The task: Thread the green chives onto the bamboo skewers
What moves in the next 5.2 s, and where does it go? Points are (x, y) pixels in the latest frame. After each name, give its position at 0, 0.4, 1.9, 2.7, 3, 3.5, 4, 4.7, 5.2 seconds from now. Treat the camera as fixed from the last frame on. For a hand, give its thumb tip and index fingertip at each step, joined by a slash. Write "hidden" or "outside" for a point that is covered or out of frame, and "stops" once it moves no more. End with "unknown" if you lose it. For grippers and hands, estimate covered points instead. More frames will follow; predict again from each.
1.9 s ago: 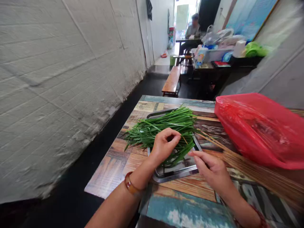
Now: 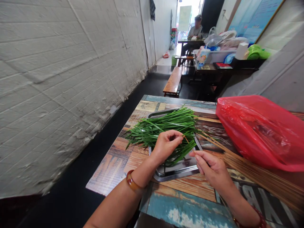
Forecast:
bamboo skewer with threaded chives: (189, 147) (189, 147) (189, 147) (191, 147) (191, 147) (191, 147) (192, 150) (190, 155) (190, 153)
left hand: (184, 138)/(184, 138) (183, 138)/(183, 138) (182, 138)/(185, 139) (192, 148)/(193, 152) (190, 147)/(187, 154) (191, 144)/(185, 155) (192, 145)/(191, 155) (181, 144)/(183, 144) (182, 139)/(182, 139)
right hand: (196, 156)/(189, 155) (196, 157)/(189, 155) (195, 156)/(189, 155) (197, 154)/(190, 155) (196, 156)/(190, 156) (196, 155)/(190, 157) (197, 155)/(192, 159) (200, 160)/(197, 166) (198, 158)/(193, 162)

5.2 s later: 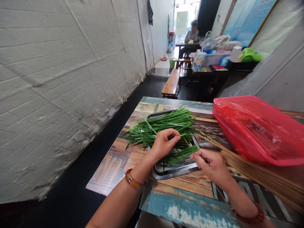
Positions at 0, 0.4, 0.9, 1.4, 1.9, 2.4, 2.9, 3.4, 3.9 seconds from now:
single green chive: (174, 137) (174, 137) (175, 135) (176, 134) (180, 141) (177, 137) (179, 136) stops
left hand: (180, 138)/(180, 139) (180, 137)/(179, 138) (178, 137)/(181, 137) (179, 132)/(179, 134) (184, 137)/(183, 139) (184, 139)/(181, 142) (184, 138)/(187, 140) (185, 137)/(190, 142) (184, 137)/(183, 139)

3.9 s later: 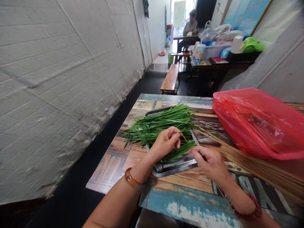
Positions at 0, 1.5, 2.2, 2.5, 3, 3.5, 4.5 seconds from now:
single green chive: (178, 134) (185, 143) hidden hidden hidden hidden hidden
left hand: (182, 134)/(181, 136) (186, 140)/(190, 142) (176, 130)/(180, 133) (178, 136)/(181, 134) (179, 137)/(177, 141) (175, 135)/(179, 136) (178, 134)/(177, 136)

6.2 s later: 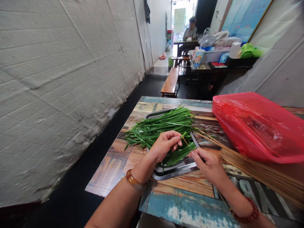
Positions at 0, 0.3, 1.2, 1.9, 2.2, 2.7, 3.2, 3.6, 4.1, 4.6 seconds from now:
bamboo skewer with threaded chives: (187, 149) (187, 149) (187, 149) (188, 149) (188, 149) (188, 149) (189, 149) (182, 150) (188, 145) (183, 144)
single green chive: (181, 138) (179, 137) (179, 138) (179, 137) (179, 137) (180, 139) (186, 145) hidden hidden hidden
left hand: (182, 137)/(182, 139) (181, 135)/(180, 137) (183, 137)/(180, 141) (181, 138)/(182, 138) (181, 139)/(182, 139) (182, 139)/(183, 142) (188, 143)/(190, 148) (186, 145)/(184, 150) (192, 148)/(189, 157) (186, 141)/(186, 149)
right hand: (192, 153)/(189, 159) (193, 153)/(189, 159) (193, 153)/(189, 159) (193, 153)/(188, 159) (193, 153)/(189, 159) (193, 153)/(189, 158) (192, 152)/(189, 158) (191, 154)/(188, 159) (195, 151)/(193, 159) (195, 152)/(188, 149)

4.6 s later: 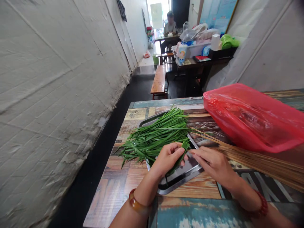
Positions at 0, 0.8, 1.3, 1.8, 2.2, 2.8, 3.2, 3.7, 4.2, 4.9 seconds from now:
bamboo skewer with threaded chives: (183, 151) (183, 162) (159, 150) stops
left hand: (186, 148)/(187, 155) (150, 159)/(151, 163) (16, 195)/(46, 164) outside outside unknown
right hand: (196, 156)/(189, 154) (206, 142)/(202, 144) unknown

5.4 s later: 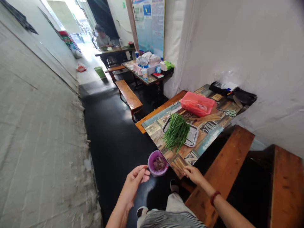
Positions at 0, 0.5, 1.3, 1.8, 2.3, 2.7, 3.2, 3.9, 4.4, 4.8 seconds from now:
bamboo skewer with threaded chives: (182, 139) (182, 139) (182, 139) (182, 139) (182, 139) (182, 139) (187, 130) (189, 132) (190, 132) (193, 130)
left hand: (147, 170)/(149, 168) (183, 151)/(181, 153) (186, 144)/(186, 146) (188, 148)/(188, 148) (187, 149)/(187, 148) (189, 148)/(187, 145) (195, 131)/(192, 129) (194, 128)/(192, 128) (188, 126)/(189, 127) (191, 126)/(191, 126)
right hand: (184, 171)/(182, 174) (194, 162)/(191, 163) (204, 153)/(201, 155) (197, 126)/(194, 126) (194, 128)/(192, 129) (195, 127)/(193, 128) (199, 128)/(197, 129) stops

